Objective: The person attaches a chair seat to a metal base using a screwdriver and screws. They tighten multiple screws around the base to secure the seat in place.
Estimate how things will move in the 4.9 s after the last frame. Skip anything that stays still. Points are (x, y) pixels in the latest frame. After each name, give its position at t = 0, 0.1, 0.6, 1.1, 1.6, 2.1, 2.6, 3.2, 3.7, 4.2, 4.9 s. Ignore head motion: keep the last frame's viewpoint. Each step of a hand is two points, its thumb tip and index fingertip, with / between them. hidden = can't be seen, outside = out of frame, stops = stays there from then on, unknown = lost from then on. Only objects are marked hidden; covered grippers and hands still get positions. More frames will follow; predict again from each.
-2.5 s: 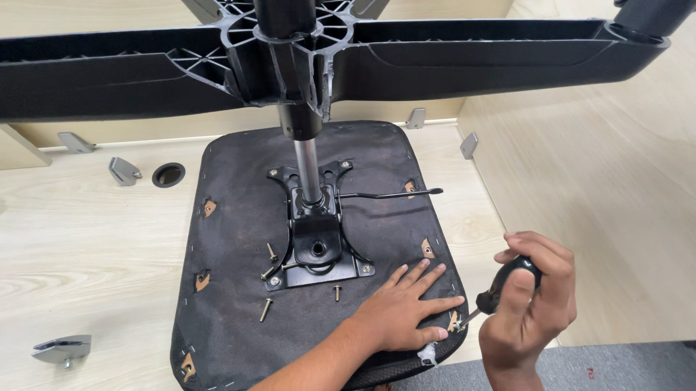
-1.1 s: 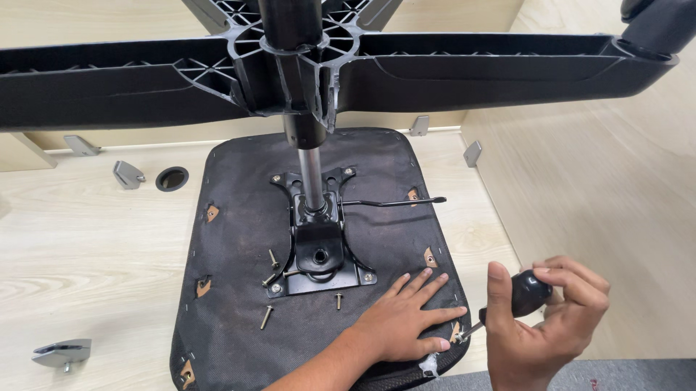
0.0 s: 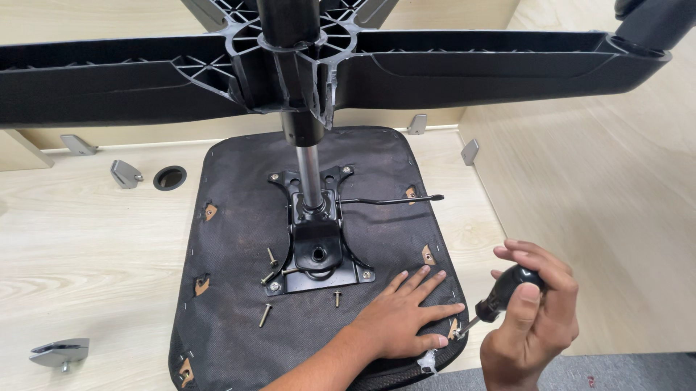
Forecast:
black-handled screwdriver: (495, 303) (493, 297) (493, 305) (496, 293) (490, 288) (488, 290) (486, 286) (493, 284) (488, 289) (490, 294) (487, 295)
left hand: (446, 347)/(462, 309) (445, 347)/(461, 308) (445, 347)/(462, 310) (444, 347)/(462, 310) (438, 327)/(450, 290) stops
right hand: (523, 278)/(523, 258) (522, 276)/(519, 254) (514, 262)/(520, 254) (532, 268)/(529, 240) (518, 258)/(514, 238) (518, 259)/(514, 236) (518, 257)/(516, 241) (497, 239)/(518, 233) (494, 244)/(515, 242) (490, 251)/(516, 250) (520, 267)/(517, 245)

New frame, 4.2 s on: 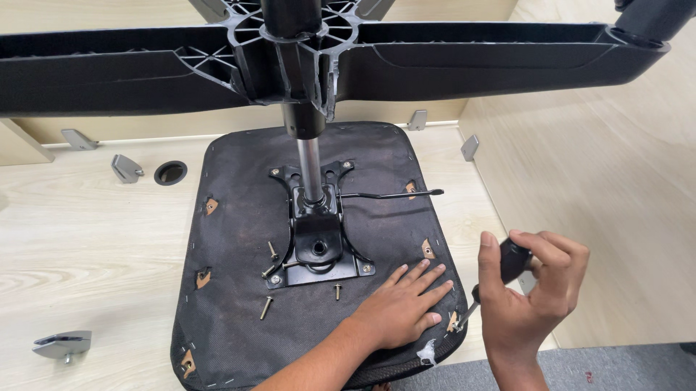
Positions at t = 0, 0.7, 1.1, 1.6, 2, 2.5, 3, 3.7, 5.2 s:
right hand: (491, 239)/(517, 239) (521, 254)/(518, 232) (527, 252)/(534, 237) (527, 257)/(519, 229) (517, 255)/(521, 231) (521, 255)/(520, 235) (516, 252)/(519, 234) (527, 257)/(513, 233) (505, 247)/(520, 235)

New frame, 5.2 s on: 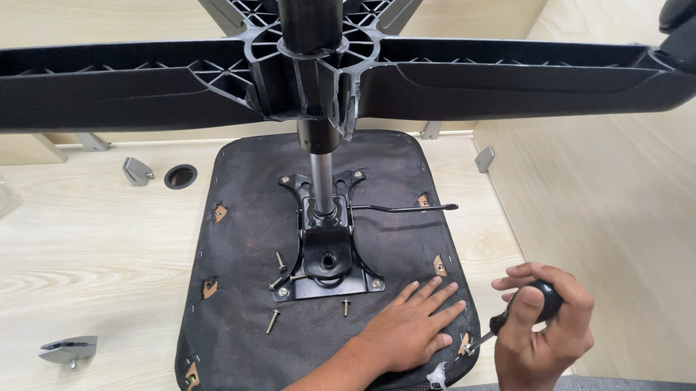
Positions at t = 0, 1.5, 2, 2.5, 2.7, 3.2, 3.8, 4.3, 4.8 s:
right hand: (526, 280)/(542, 266) (538, 288)/(540, 266) (545, 292)/(542, 268) (543, 294)/(542, 272) (510, 276)/(548, 273) (517, 272)/(543, 267) (528, 274)/(539, 257) (516, 275)/(549, 268) (543, 287)/(537, 260)

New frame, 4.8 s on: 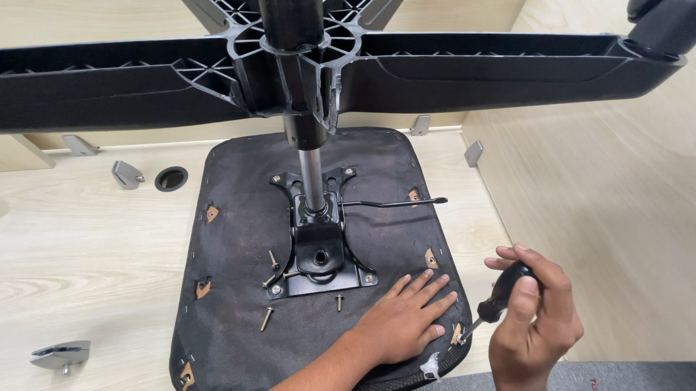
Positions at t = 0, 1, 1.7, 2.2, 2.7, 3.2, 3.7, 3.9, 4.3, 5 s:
right hand: (527, 274)/(520, 248) (495, 263)/(520, 252) (507, 267)/(514, 244) (517, 273)/(515, 250) (513, 269)/(520, 253) (519, 274)/(508, 247) (515, 270)/(512, 243) (500, 259)/(511, 242) (519, 269)/(516, 245) (511, 260)/(524, 245)

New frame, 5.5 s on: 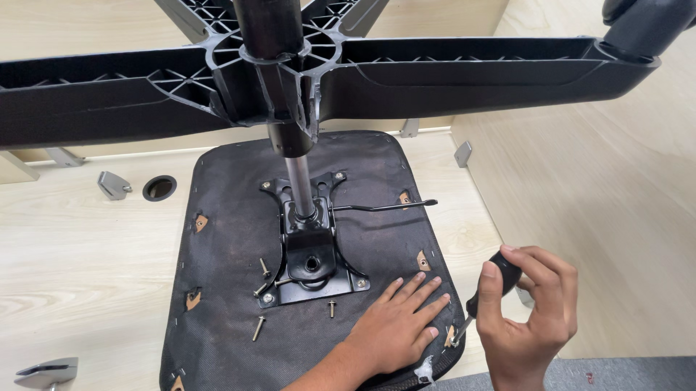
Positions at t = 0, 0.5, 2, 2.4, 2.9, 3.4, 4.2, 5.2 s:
right hand: (493, 262)/(508, 249) (492, 264)/(509, 254) (514, 267)/(508, 245) (517, 271)/(513, 251) (499, 259)/(516, 250) (488, 261)/(504, 248) (505, 265)/(505, 247) (487, 257)/(506, 245)

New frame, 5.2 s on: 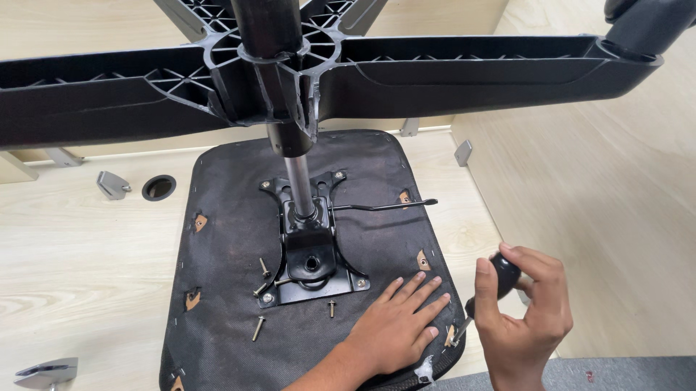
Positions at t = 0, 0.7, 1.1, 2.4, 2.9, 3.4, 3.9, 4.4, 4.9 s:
right hand: (488, 258)/(507, 246) (504, 272)/(510, 254) (511, 273)/(511, 249) (509, 274)/(510, 250) (512, 273)/(512, 249) (518, 274)/(517, 245) (506, 268)/(509, 244) (499, 259)/(508, 242) (496, 254)/(507, 246)

